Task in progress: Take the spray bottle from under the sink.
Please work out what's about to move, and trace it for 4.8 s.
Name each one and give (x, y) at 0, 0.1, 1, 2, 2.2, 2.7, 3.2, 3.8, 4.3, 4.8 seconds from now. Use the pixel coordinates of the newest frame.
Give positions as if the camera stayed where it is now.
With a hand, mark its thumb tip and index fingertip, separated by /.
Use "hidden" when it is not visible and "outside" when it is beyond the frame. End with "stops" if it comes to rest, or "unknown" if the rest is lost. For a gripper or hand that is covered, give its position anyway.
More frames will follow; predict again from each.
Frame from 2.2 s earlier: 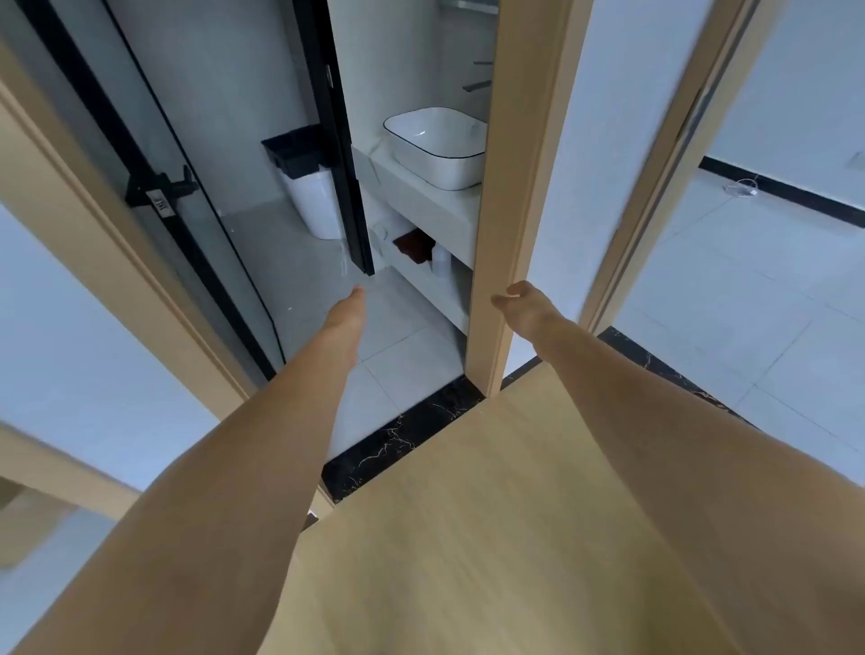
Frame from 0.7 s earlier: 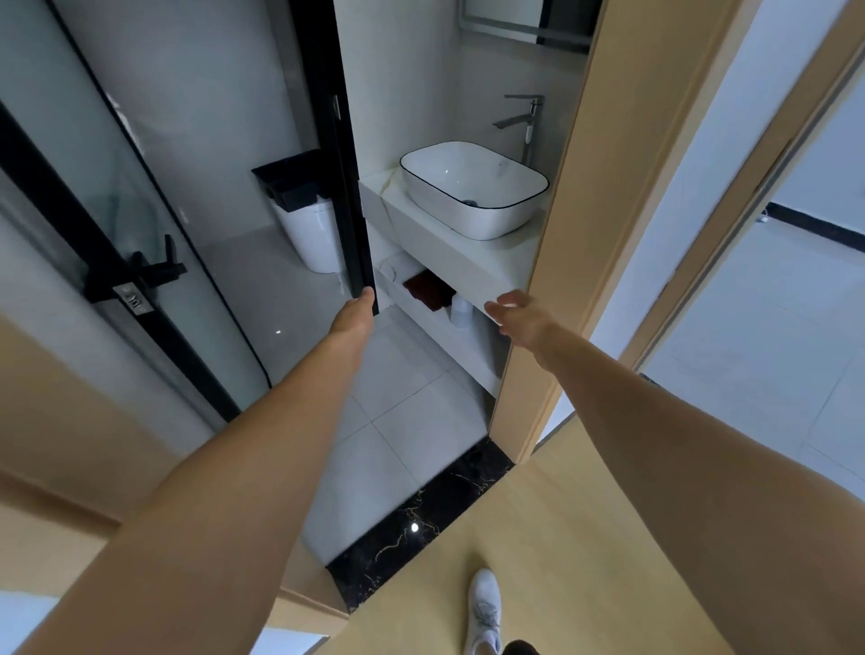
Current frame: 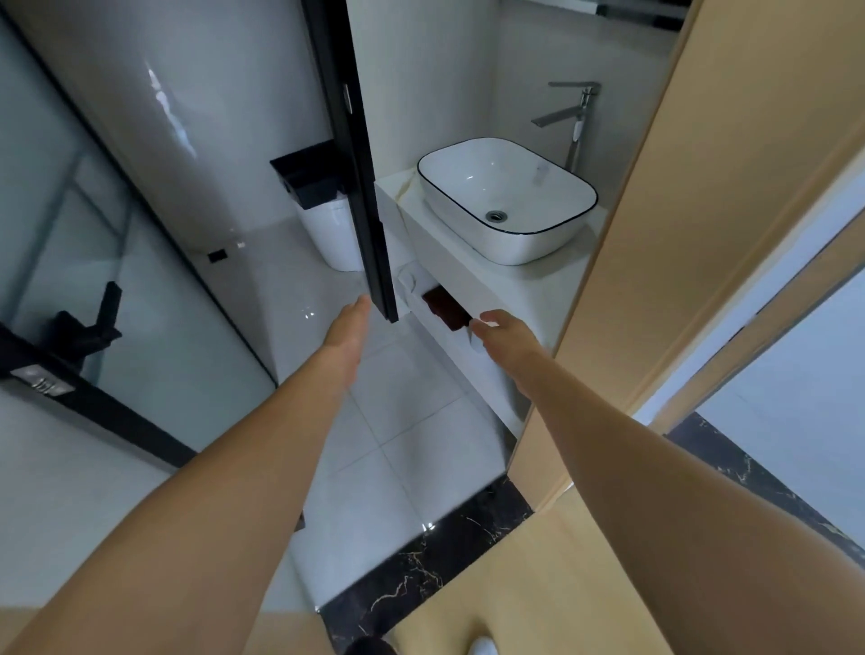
translucent white spray bottle with green trigger: (476, 340) (476, 340) (476, 340) (476, 340) (476, 340) (479, 328) (471, 337) (441, 353) (397, 319) (424, 131)
left hand: (363, 294)/(358, 306) (365, 286)/(362, 297) (385, 295)/(385, 297) (436, 335)/(438, 329) (443, 330)/(449, 325) (440, 326)/(448, 321) (435, 332)/(443, 327) (402, 336)/(410, 333) (356, 309)/(365, 303) (363, 120)/(391, 125)
right hand: (474, 318)/(480, 314) (467, 310)/(472, 304) (421, 313)/(428, 305) (476, 350)/(488, 344) (476, 338)/(501, 335) (469, 328)/(492, 324) (463, 337)/(483, 330) (431, 354)/(446, 345) (388, 326)/(402, 312) (410, 142)/(432, 126)

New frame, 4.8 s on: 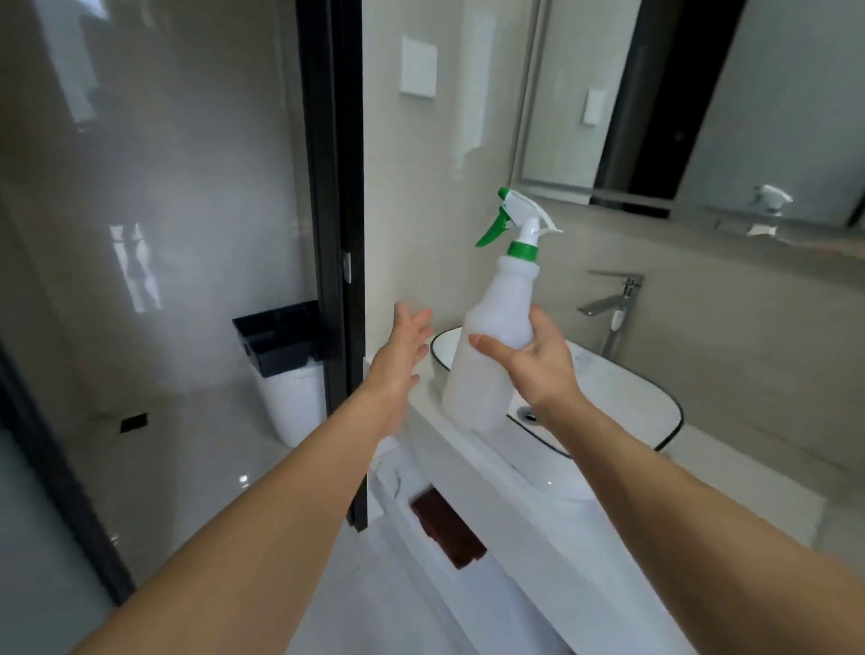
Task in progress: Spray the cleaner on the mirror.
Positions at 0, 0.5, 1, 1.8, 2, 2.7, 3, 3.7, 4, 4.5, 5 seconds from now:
translucent white spray bottle with green trigger: (496, 324) (667, 33) (737, 29) (656, 8) outside outside outside (643, 5) (664, 7) outside outside
left hand: (397, 301)/(429, 307) (549, 12)/(590, 49) outside outside outside outside outside outside outside outside outside
right hand: (471, 336)/(499, 315) (626, 53)/(670, 31) (699, 41)/(746, 22) (623, 25)/outside outside (631, 18)/outside (631, 20)/outside (623, 32)/(658, 10) (627, 33)/(677, 4) (602, 20)/outside outside

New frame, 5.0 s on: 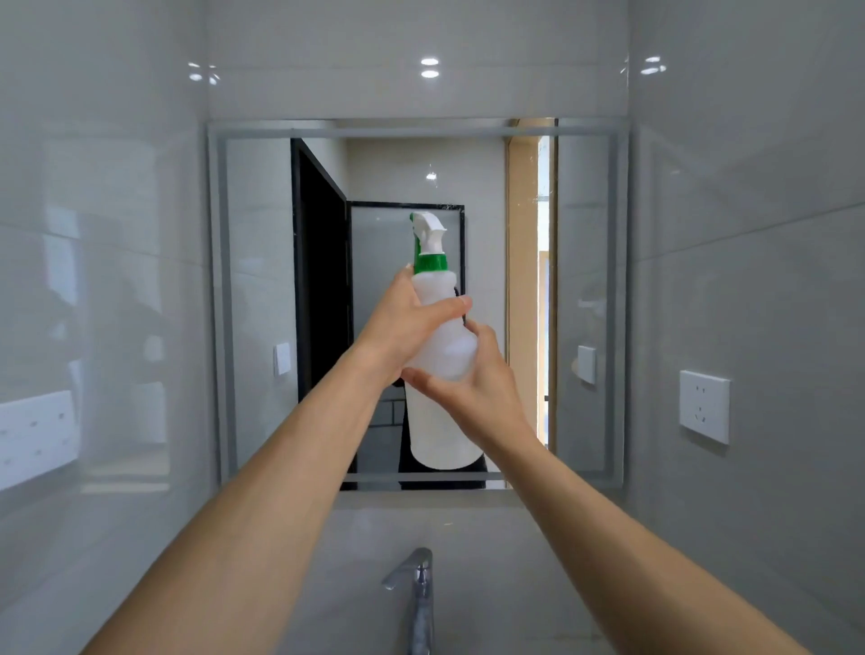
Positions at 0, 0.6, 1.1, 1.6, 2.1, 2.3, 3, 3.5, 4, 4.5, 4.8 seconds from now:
translucent white spray bottle with green trigger: (441, 348) (347, 329) (307, 312) (301, 306) (261, 281) (256, 281) (279, 280) (337, 280) (382, 278) (435, 283) (458, 286)
left hand: (472, 307)/(446, 284) (378, 291)/(352, 267) (325, 275)/(308, 250) (320, 263)/(301, 245) (274, 242)/(257, 225) (266, 241)/(251, 227) (290, 242)/(278, 225) (346, 242)/(336, 227) (398, 244)/(385, 227) (452, 243)/(441, 228) (478, 251)/(467, 232)
right hand: (406, 371)/(453, 318) (298, 351)/(343, 322) (268, 346)/(310, 306) (276, 332)/(310, 300) (234, 306)/(272, 274) (231, 303)/(269, 274) (254, 304)/(292, 274) (307, 303)/(343, 269) (356, 303)/(392, 276) (410, 307)/(446, 276) (431, 310)/(468, 281)

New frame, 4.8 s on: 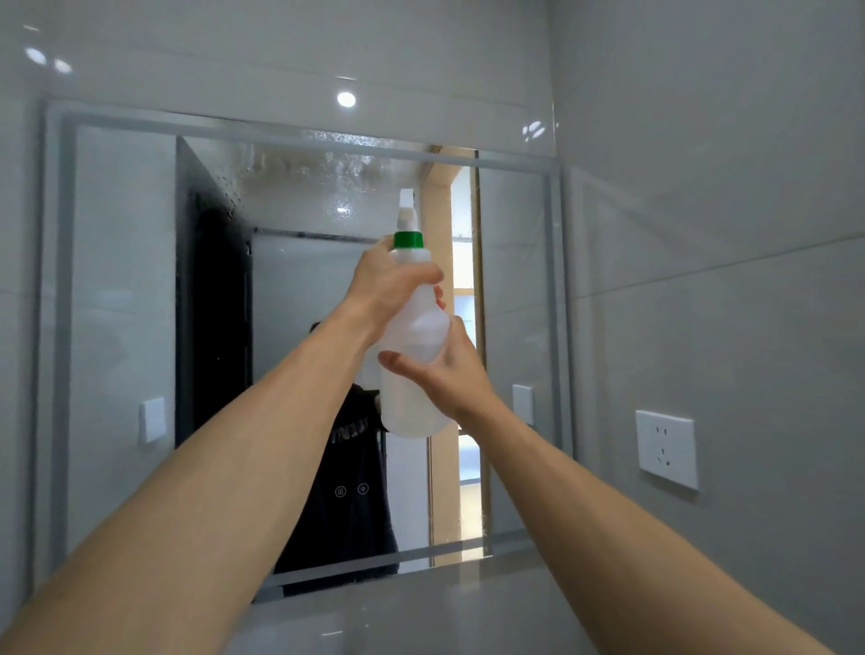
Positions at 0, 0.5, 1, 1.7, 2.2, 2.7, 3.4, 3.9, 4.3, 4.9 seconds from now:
translucent white spray bottle with green trigger: (414, 324) (487, 329) (507, 351) (524, 451) (504, 464) (419, 465) (291, 487) (180, 517) (104, 555) (87, 606)
left hand: (439, 281)/(423, 258) (519, 284)/(495, 261) (534, 311)/(521, 283) (546, 412)/(531, 387) (532, 428)/(513, 391) (446, 425)/(431, 410) (317, 442)/(300, 413) (220, 463)/(195, 426) (135, 497)/(111, 463) (125, 549)/(89, 520)
right hand: (381, 355)/(422, 318) (454, 362)/(493, 322) (475, 381)/(516, 348) (494, 486)/(532, 441) (473, 500)/(511, 456) (389, 509)/(424, 454) (255, 547)/(295, 471) (138, 590)/(198, 502) (49, 640)/(131, 531) outside/(121, 586)

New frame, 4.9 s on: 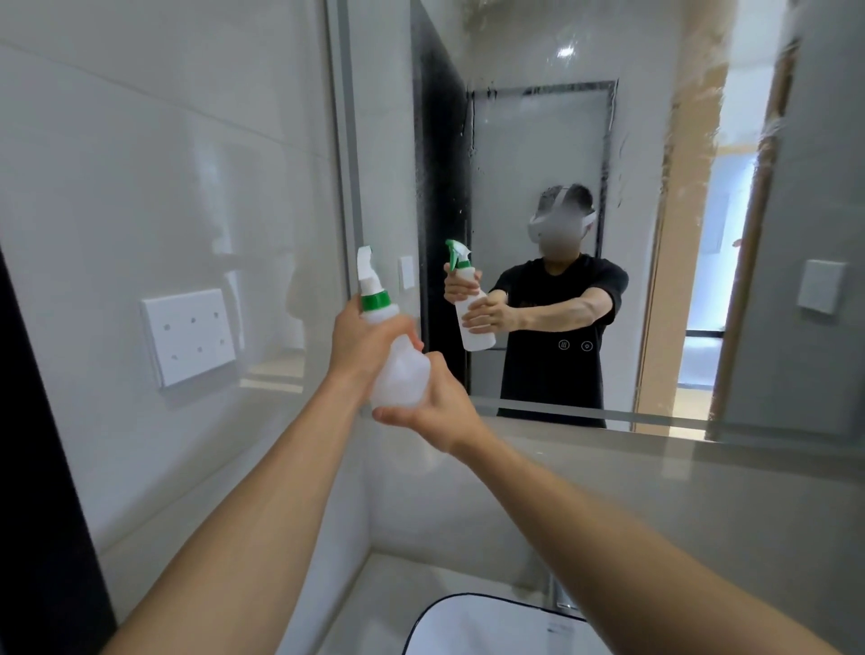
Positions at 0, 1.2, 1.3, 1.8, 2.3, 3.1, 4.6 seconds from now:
translucent white spray bottle with green trigger: (397, 370) (403, 458) (405, 463) (425, 466) (465, 405) (517, 356) (794, 394)
left hand: (416, 339)/(394, 315) (419, 427)/(401, 402) (423, 432)/(404, 403) (446, 434)/(427, 404) (485, 377)/(472, 343) (542, 330)/(536, 294) (853, 356)/(819, 311)
right hand: (376, 411)/(412, 367) (383, 499)/(416, 452) (385, 503)/(418, 456) (403, 506)/(437, 462) (440, 446)/(473, 406) (490, 396)/(524, 355) (736, 436)/(804, 397)

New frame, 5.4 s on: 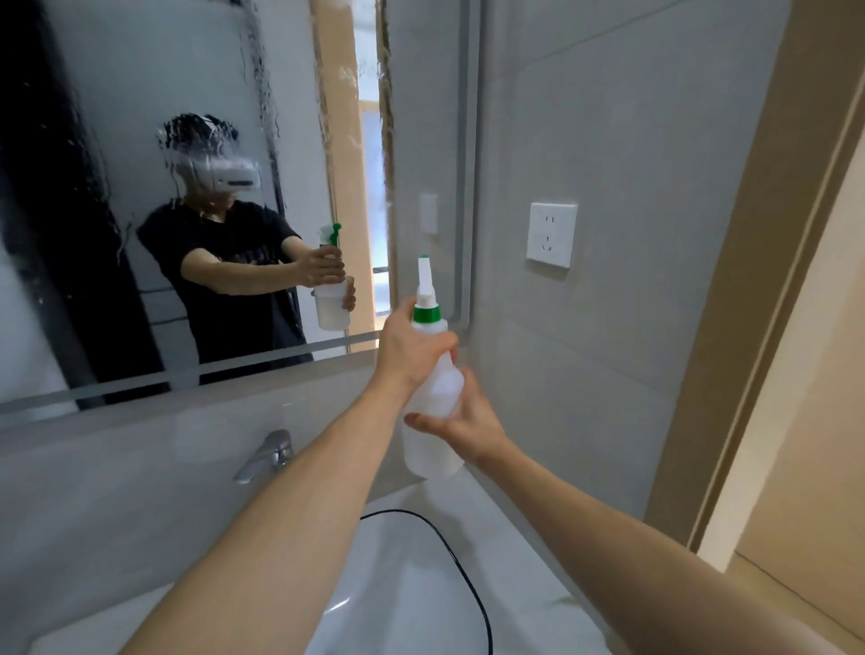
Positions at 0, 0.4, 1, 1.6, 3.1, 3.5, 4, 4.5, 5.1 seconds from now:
translucent white spray bottle with green trigger: (432, 378) (422, 425) (350, 448) (213, 480) (508, 484) (525, 547) (528, 565) stops
left hand: (453, 349)/(438, 326) (441, 390)/(426, 363) (363, 411)/(345, 391) (225, 437)/(200, 416) (465, 436)/(500, 472) (486, 496)/(518, 531) (497, 515)/(529, 543) (501, 518)/(525, 552) (503, 519)/(518, 549)
right hand: (408, 420)/(438, 377) (398, 467)/(428, 416) (330, 496)/(358, 437) (189, 540)/(228, 468) (497, 535)/(510, 479) (520, 595)/(526, 533) (532, 608)/(524, 548) (533, 603)/(525, 546) (546, 599)/(529, 542)

